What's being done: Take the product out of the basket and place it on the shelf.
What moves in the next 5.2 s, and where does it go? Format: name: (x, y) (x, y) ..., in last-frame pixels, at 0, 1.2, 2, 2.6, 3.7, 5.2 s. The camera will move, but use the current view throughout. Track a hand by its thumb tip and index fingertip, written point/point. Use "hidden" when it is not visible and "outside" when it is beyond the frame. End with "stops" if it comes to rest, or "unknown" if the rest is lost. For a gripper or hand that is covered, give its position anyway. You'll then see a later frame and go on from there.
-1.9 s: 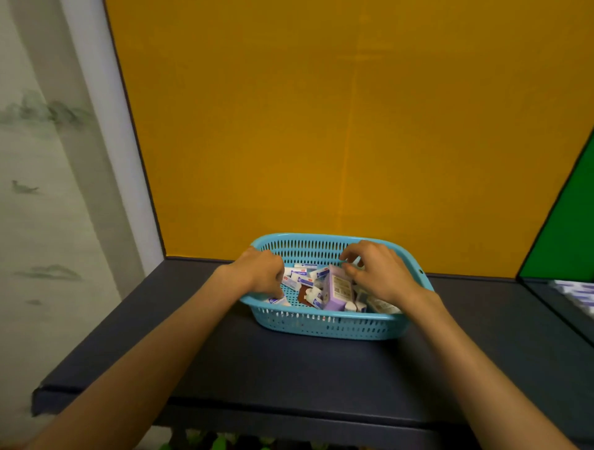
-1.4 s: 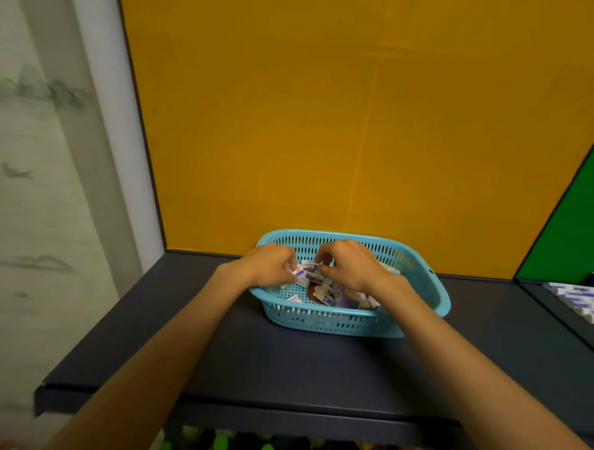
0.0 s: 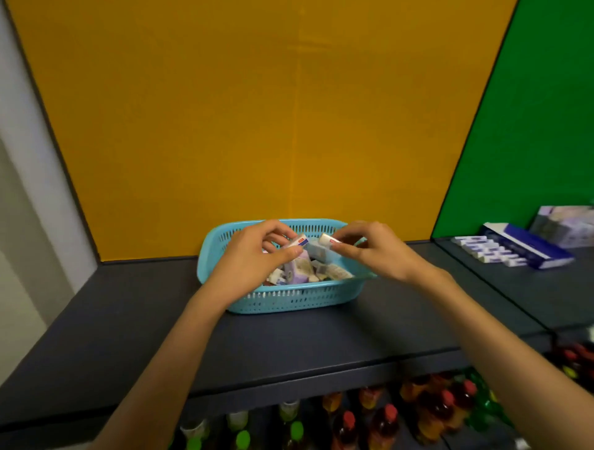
small white and blue eraser: (297, 243) (514, 293) (494, 265) (504, 261) stops
small white and blue eraser: (329, 240) (573, 304) (520, 265) stops
left hand: (301, 246)/(297, 239) (527, 290)/(524, 286) (502, 259)/(493, 254) (509, 252)/(494, 248) (421, 319)/(389, 294) (252, 286)/(249, 280)
right hand: (330, 244)/(330, 246) (578, 308)/(570, 299) (523, 268)/(520, 261) (521, 266)/(517, 261) (435, 283)/(415, 270) (280, 248)/(276, 242)

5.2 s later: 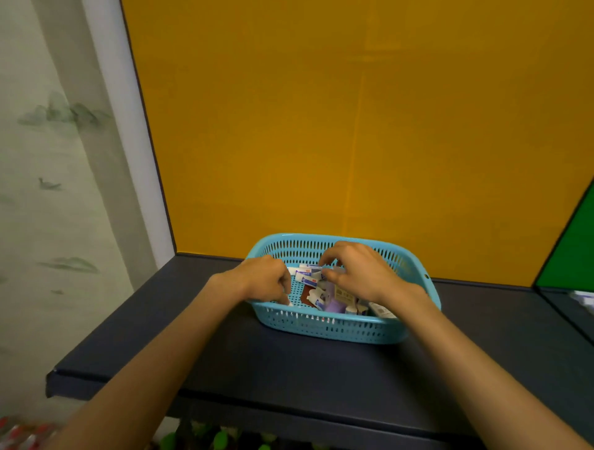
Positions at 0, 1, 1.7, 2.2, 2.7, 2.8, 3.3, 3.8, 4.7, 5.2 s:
small white and blue eraser: hidden (262, 246) (244, 244) (349, 271) outside outside outside outside outside outside
small white and blue eraser: hidden hidden (295, 273) (403, 289) outside outside outside outside outside outside
left hand: (287, 302)/(287, 294) (278, 250)/(278, 242) (265, 248)/(265, 233) (359, 272)/(360, 254) outside outside outside outside outside outside
right hand: (321, 268)/(318, 260) (290, 293)/(287, 294) (298, 280)/(296, 269) (401, 301)/(399, 286) outside outside outside outside outside outside

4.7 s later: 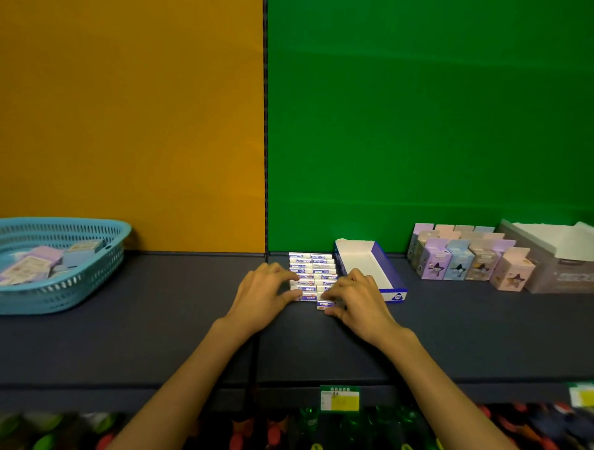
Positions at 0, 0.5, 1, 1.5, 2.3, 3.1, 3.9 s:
small white and blue eraser: (306, 298) (279, 307) (243, 318) hidden hidden hidden hidden
small white and blue eraser: hidden hidden hidden hidden hidden (18, 264) outside
small purple carton with a star: (32, 265) (32, 265) (32, 265) (32, 265) (32, 265) (32, 265) (6, 269)
left hand: (301, 290)/(298, 276) (196, 285)/(193, 263) outside outside outside (20, 268)/(27, 258) outside
right hand: (321, 306)/(319, 288) (230, 287)/(228, 278) (33, 308)/(39, 295) outside (13, 234)/(23, 226) (14, 244)/(28, 243) outside/(3, 262)

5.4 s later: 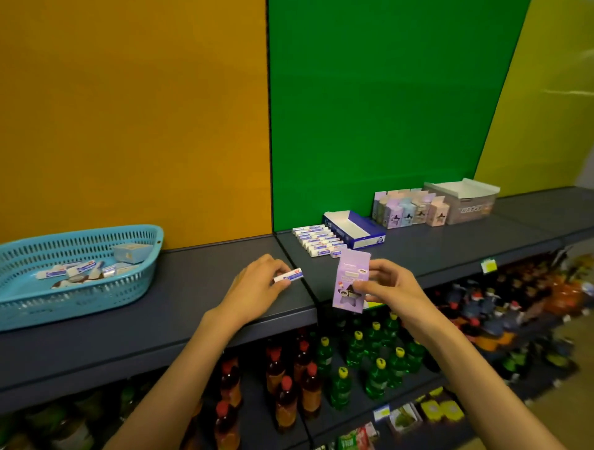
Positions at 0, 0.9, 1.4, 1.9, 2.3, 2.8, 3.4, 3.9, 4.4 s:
small white and blue eraser: (289, 276) (325, 254) stops
small purple carton with a star: (351, 280) (403, 245) (419, 219) (416, 217) (417, 215) stops
left hand: (289, 278)/(292, 273) (325, 256)/(324, 248) (376, 225)/(370, 217) (396, 219)/(390, 213) (400, 217)/(393, 212) (377, 219)/(353, 211) (248, 268)/(219, 252) (70, 299)/(39, 278) outside
right hand: (355, 286)/(355, 270) (415, 248)/(412, 234) (429, 219)/(427, 203) (431, 215)/(428, 200) (428, 201)/(421, 192) (380, 216)/(368, 207) (268, 254)/(253, 240) (145, 269)/(135, 254) (79, 242)/(77, 230)

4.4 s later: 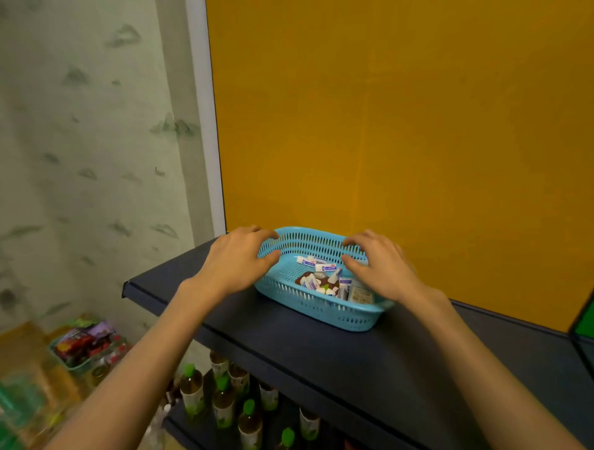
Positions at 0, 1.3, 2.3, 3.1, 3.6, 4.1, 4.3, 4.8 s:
small white and blue eraser: hidden (287, 274) (328, 253) outside outside outside outside outside
small white and blue eraser: hidden (316, 277) (375, 273) outside outside outside outside outside
left hand: (281, 249)/(278, 233) (292, 281)/(293, 276) (344, 264)/(350, 256) outside outside outside outside outside
right hand: (340, 255)/(342, 241) (317, 291)/(321, 283) (382, 278)/(380, 273) outside outside outside outside outside

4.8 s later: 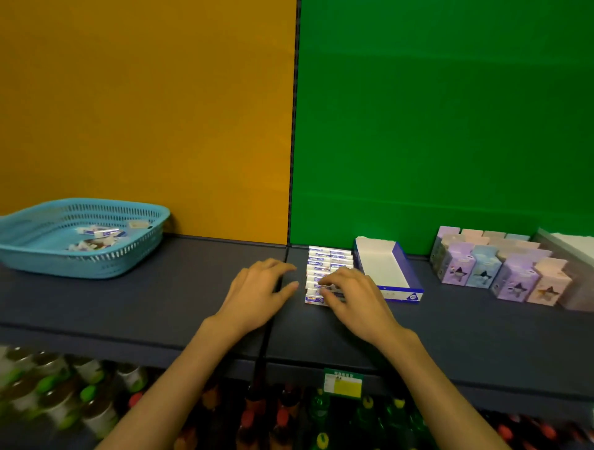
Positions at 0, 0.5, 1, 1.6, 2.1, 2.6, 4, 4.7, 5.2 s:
small white and blue eraser: hidden hidden hidden hidden hidden hidden (80, 201) (192, 286) (274, 318)
small white and blue eraser: hidden hidden hidden hidden hidden hidden (105, 209) (237, 316) (331, 349)
left hand: (297, 281)/(295, 265) (158, 269)/(153, 246) outside outside (48, 197)/(59, 186) (84, 223)/(87, 215) (79, 205)/(91, 199) (191, 289)/(204, 280) (277, 320)/(286, 308)
right hand: (321, 287)/(318, 280) (208, 271)/(205, 262) (54, 258)/(62, 247) (50, 228)/(61, 223) (89, 207)/(95, 202) (101, 218)/(104, 212) (103, 211)/(108, 207) (235, 321)/(238, 314) (329, 353)/(329, 345)

